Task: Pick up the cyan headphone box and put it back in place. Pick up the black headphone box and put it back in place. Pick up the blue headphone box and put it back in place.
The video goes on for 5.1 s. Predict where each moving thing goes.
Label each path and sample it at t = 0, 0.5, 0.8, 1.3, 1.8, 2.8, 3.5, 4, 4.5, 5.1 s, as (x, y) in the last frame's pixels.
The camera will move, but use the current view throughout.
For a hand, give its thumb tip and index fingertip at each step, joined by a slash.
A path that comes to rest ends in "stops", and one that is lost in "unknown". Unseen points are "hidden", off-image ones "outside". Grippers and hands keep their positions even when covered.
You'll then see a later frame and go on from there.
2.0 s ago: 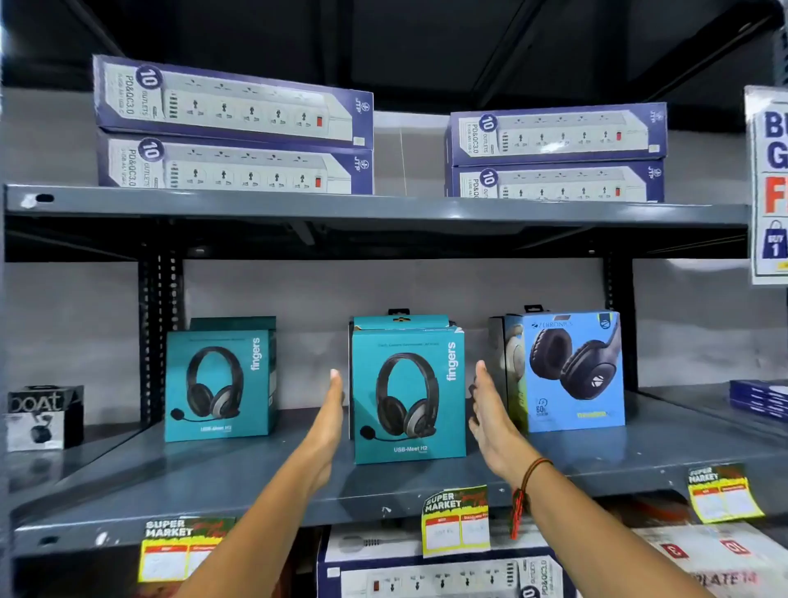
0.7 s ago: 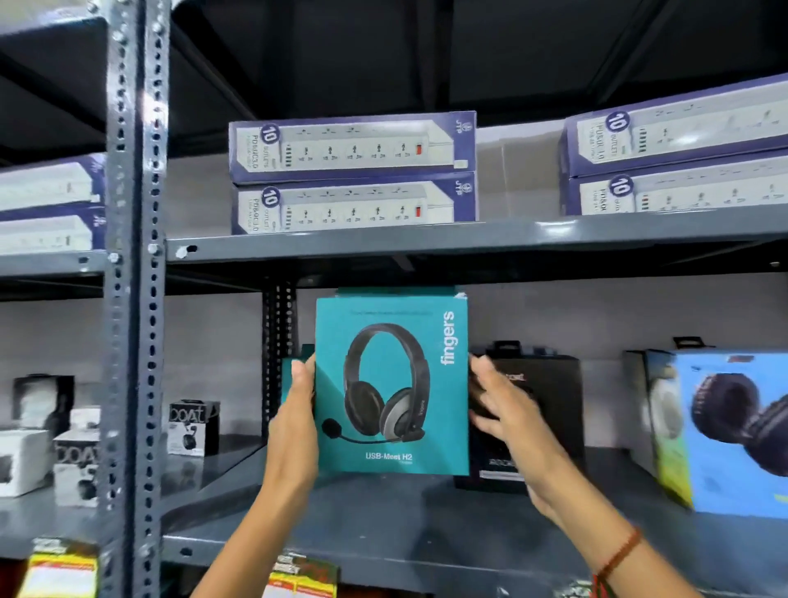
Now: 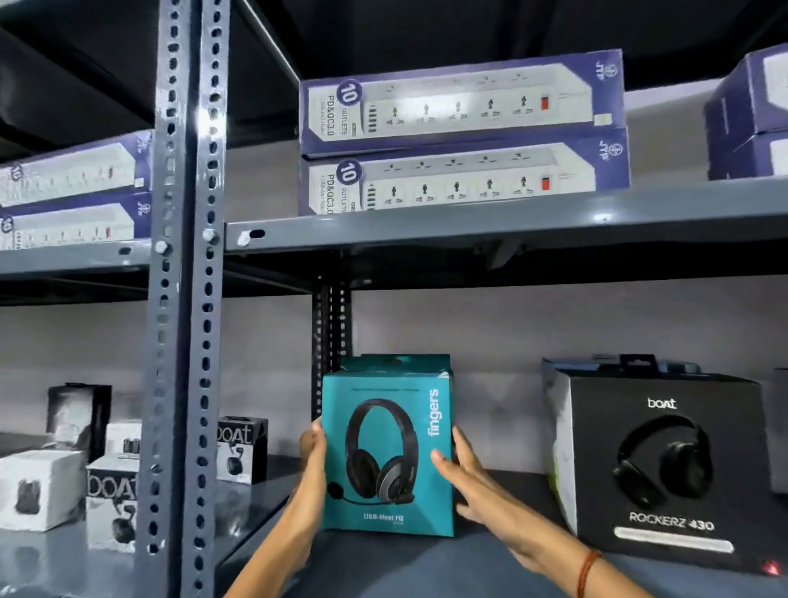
black boAt Rockerz 430 headphone box: (665, 469) (665, 469) (665, 469) (659, 462) (706, 434) (464, 483) (443, 475) stops
left hand: (320, 416)/(337, 417) (415, 342)/(379, 322) (567, 358)/(529, 356) (591, 434)/(564, 452) (621, 383)/(588, 460) (415, 502)/(399, 462) unknown
right hand: (431, 448)/(451, 415) (567, 362)/(569, 334) (763, 357)/(764, 344) outside/(748, 461) outside (582, 512)/(566, 482) (673, 477)/(642, 441) outside outside outside

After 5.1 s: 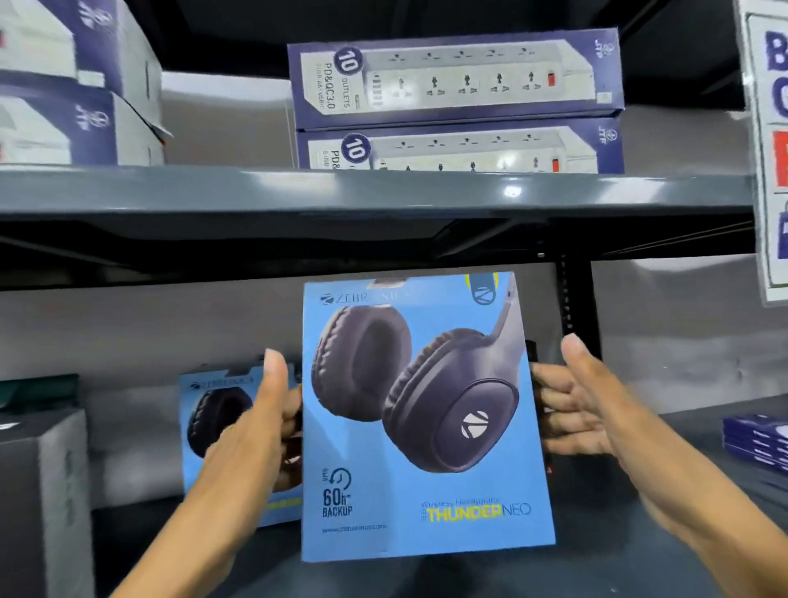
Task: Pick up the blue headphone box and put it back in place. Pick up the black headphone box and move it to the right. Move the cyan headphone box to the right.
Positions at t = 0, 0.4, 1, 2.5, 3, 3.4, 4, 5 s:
black boAt Rockerz 430 headphone box: (37, 512) (37, 512) (37, 512) outside (329, 430) (512, 446) (507, 435) (480, 440)
blue Zebronics headphone box: (421, 415) (277, 444) (248, 475) stops
left hand: (280, 357)/(361, 401) (142, 423)/(223, 425) (139, 435)/(207, 451) unknown
right hand: (583, 352)/(515, 382) (352, 400)/(340, 410) (312, 425)/(333, 397) outside (396, 390)/(390, 400) (604, 403)/(576, 390) (586, 393)/(565, 378) outside

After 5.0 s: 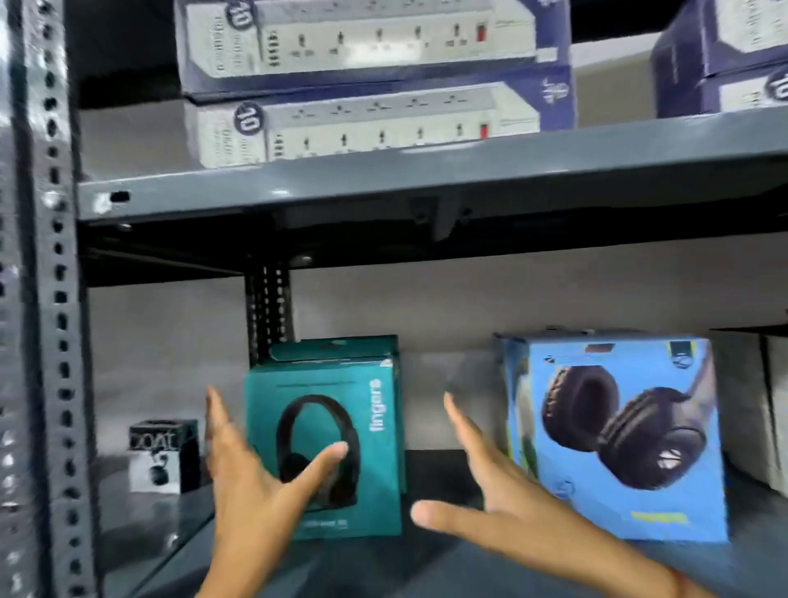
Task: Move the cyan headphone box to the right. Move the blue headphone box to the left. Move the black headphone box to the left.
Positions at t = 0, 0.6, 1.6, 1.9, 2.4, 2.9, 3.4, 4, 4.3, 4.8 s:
cyan Fingers headphone box: (325, 446) (357, 443) (327, 452) stops
black boAt Rockerz 430 headphone box: (776, 413) (776, 413) (776, 413) (776, 413) (776, 413) (776, 413) (776, 413) outside outside outside
blue Zebronics headphone box: (624, 438) (624, 438) (624, 438) (617, 440) (602, 440) (599, 444) (595, 439) stops
left hand: (346, 440)/(218, 383) (316, 479)/(306, 449) (444, 470)/(338, 363) (599, 472)/(488, 396) (592, 489)/(554, 452) (586, 490)/(545, 470) (700, 473)/(575, 353) outside/(750, 399) outside outside
right hand: (410, 505)/(440, 389) (347, 465)/(364, 417) (586, 421)/(620, 323) (687, 416)/(695, 360) (649, 458)/(630, 412) (649, 464)/(627, 422) (706, 430)/(701, 353) outside outside outside

